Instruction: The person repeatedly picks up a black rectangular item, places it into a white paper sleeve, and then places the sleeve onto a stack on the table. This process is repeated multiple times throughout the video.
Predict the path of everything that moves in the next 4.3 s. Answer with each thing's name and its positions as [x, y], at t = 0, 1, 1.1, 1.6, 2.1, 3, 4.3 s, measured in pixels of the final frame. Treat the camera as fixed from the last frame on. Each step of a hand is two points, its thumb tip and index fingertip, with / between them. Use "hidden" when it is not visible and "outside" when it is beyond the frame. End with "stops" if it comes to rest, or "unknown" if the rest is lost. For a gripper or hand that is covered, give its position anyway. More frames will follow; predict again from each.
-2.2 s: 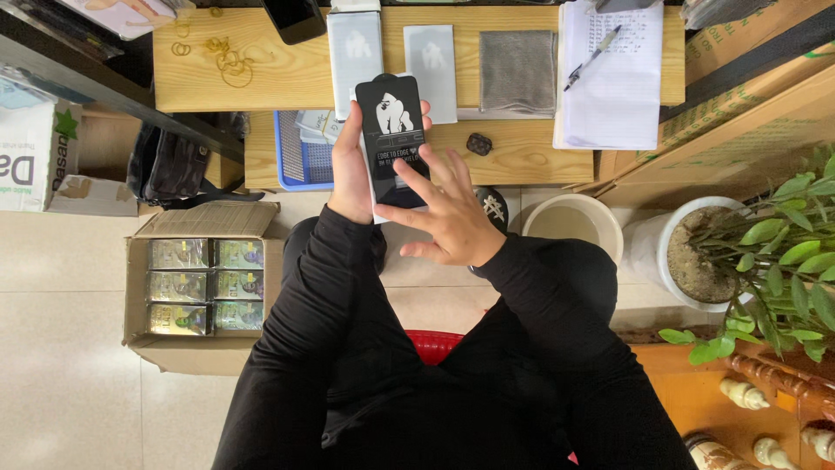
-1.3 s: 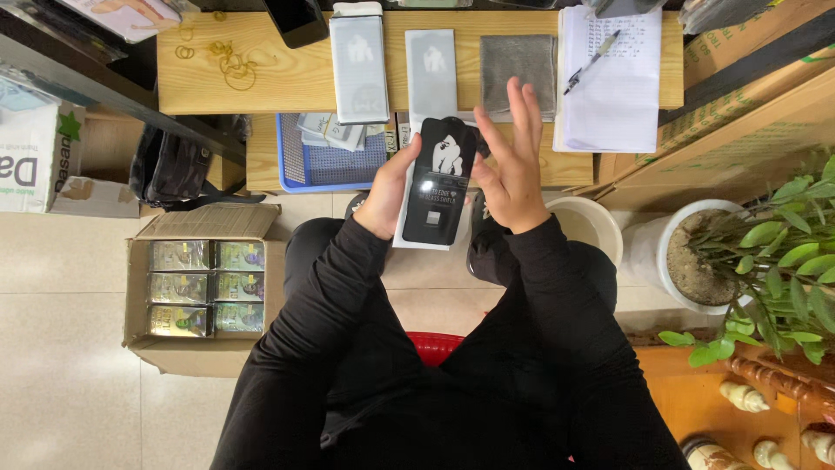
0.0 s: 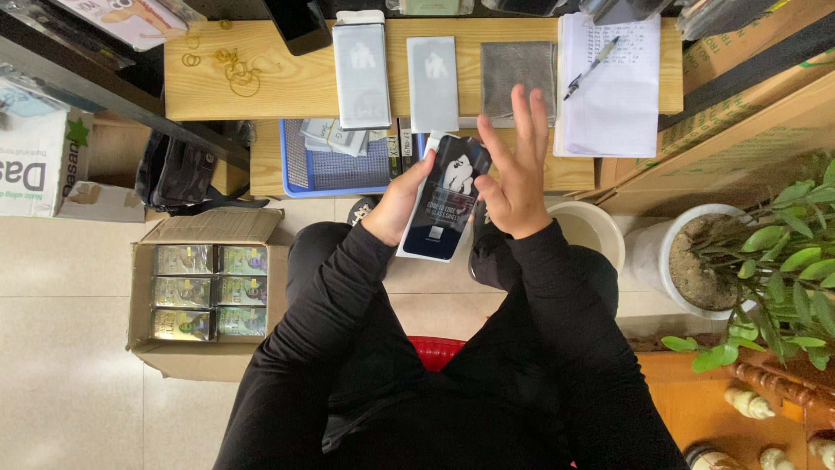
black screen protector with gorilla print: [446, 197] [449, 202] [450, 200] [439, 176] [379, 136] [391, 143] [410, 152]
white paper sleeve: [407, 248] [417, 250] [415, 253] [410, 202] [385, 207] [397, 203] [403, 200]
left hand: [434, 157]/[472, 172] [449, 162]/[471, 155] [450, 159]/[475, 155] [414, 137]/[458, 142] [334, 108]/[397, 95] [345, 119]/[358, 90] [398, 128]/[399, 95]
right hand: [478, 188]/[479, 122] [466, 194]/[450, 139] [472, 193]/[458, 135] [481, 176]/[473, 118] [437, 212]/[418, 169] [422, 245]/[397, 202] [432, 238]/[404, 198]

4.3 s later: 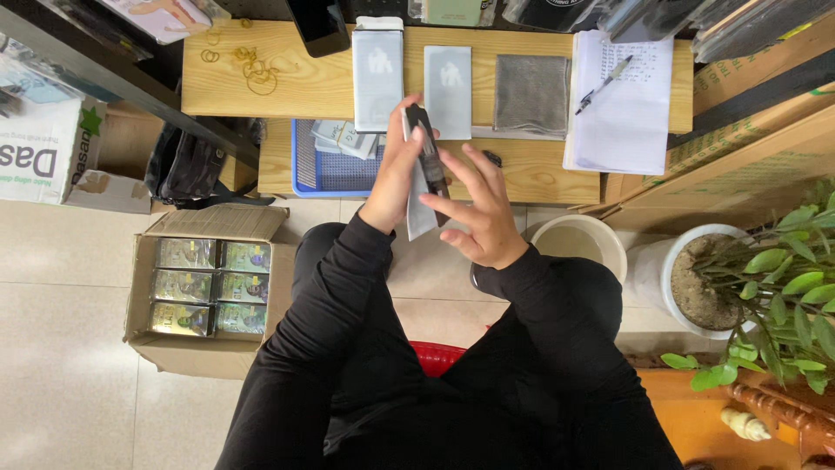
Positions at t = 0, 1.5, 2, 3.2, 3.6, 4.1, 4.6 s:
black screen protector with gorilla print: [428, 159] [509, 196] [516, 187] [552, 156] [531, 154] [515, 158] [493, 166]
white paper sleeve: [417, 206] [426, 174] [449, 180] [448, 207] [453, 173] [457, 179] [463, 178]
left hand: [417, 135]/[419, 102] [422, 147]/[435, 106] [450, 161]/[454, 185] [463, 173]/[457, 182] [465, 175]/[467, 176] [469, 182]/[476, 180] [473, 184]/[478, 179]
right hand: [445, 245]/[419, 204] [565, 166]/[506, 130] [571, 144]/[520, 117] [626, 137]/[598, 112] [611, 132]/[582, 126] [592, 135]/[583, 127] [543, 140]/[556, 128]

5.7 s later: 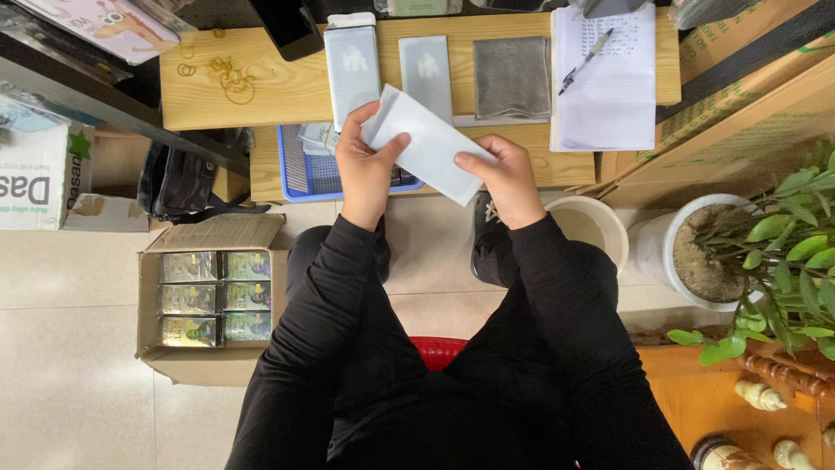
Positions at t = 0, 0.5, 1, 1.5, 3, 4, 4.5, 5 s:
white paper sleeve: [428, 145] [440, 141] [450, 140] [443, 135] [450, 141] [439, 131] [357, 85] [356, 78]
left hand: [401, 141]/[380, 113] [431, 151]/[399, 123] [442, 158]/[409, 153] [410, 134]/[403, 123] [447, 157]/[414, 145] [406, 131]/[401, 120] [351, 100]/[319, 72] [361, 105]/[344, 93]
right hand: [454, 164]/[466, 160] [455, 155]/[472, 147] [454, 154]/[486, 150] [476, 142]/[481, 141] [454, 159]/[496, 139] [476, 145]/[478, 146] [424, 181]/[427, 158] [428, 179]/[430, 168]

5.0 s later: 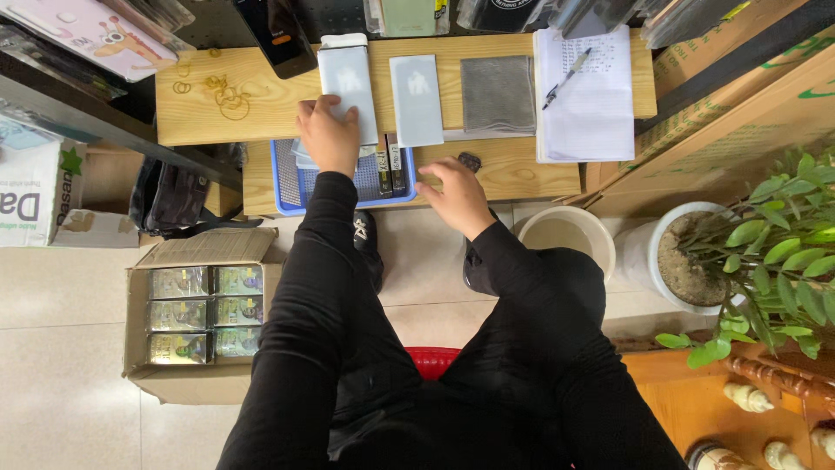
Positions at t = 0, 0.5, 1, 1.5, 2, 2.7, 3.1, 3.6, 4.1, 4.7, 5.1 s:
white paper sleeve: [416, 101] [419, 100] [428, 120] [404, 163] [409, 172] [460, 216] [461, 235] [429, 252] [389, 235] [372, 232] [403, 254]
black screen protector with gorilla print: hidden hidden hidden hidden [416, 98] [490, 159] [526, 164] [441, 191] [411, 169] [399, 163] [432, 201]
left hand: [354, 119]/[337, 109] [432, 147]/[425, 167] [427, 158]/[411, 165] [367, 130]/[434, 130] [399, 135]/[453, 156] [463, 185]/[492, 219] [470, 201]/[502, 234] [416, 156]/[471, 178] [378, 132]/[429, 140] [359, 128]/[427, 133] [422, 158]/[457, 164]
right hand: [419, 190]/[421, 179] [450, 167]/[455, 159] [454, 162]/[461, 155] [421, 207]/[418, 220] [428, 209]/[422, 210] [509, 145]/[508, 150] [569, 129]/[567, 138] [477, 152]/[463, 113] [411, 235]/[387, 188] [401, 265]/[372, 221] [443, 213]/[421, 161]

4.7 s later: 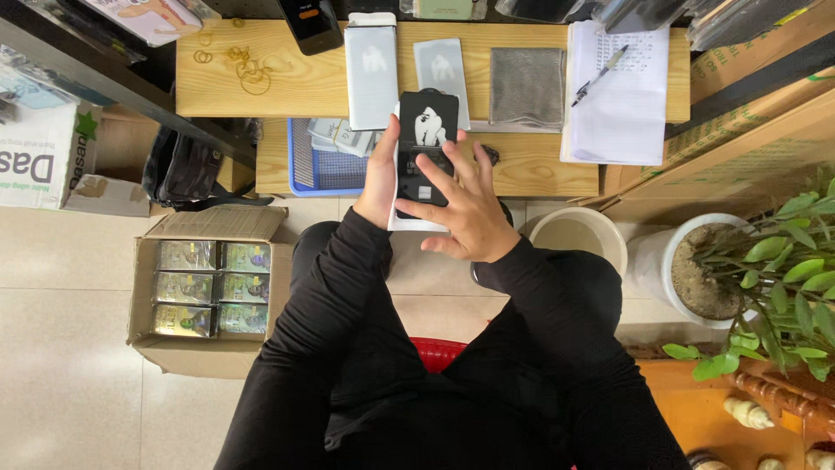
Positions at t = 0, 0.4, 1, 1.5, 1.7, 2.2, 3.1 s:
white paper sleeve: [404, 223] [429, 248] [467, 151] [430, 152] [429, 155] [446, 156] [461, 160]
black screen protector with gorilla print: [427, 151] [456, 193] [480, 134] [526, 165] [517, 177] [522, 169] [529, 169]
left hand: [389, 112]/[458, 122] [451, 148]/[484, 157] [472, 166]/[483, 147] [401, 120]/[425, 138] [408, 126]/[419, 138] [443, 142]/[440, 149] [457, 169]/[457, 164]
right hand: [420, 257]/[394, 209] [469, 207]/[449, 152] [476, 161]/[491, 122] [579, 133]/[529, 105] [568, 149]/[514, 121] [570, 133]/[522, 107] [574, 133]/[551, 94]

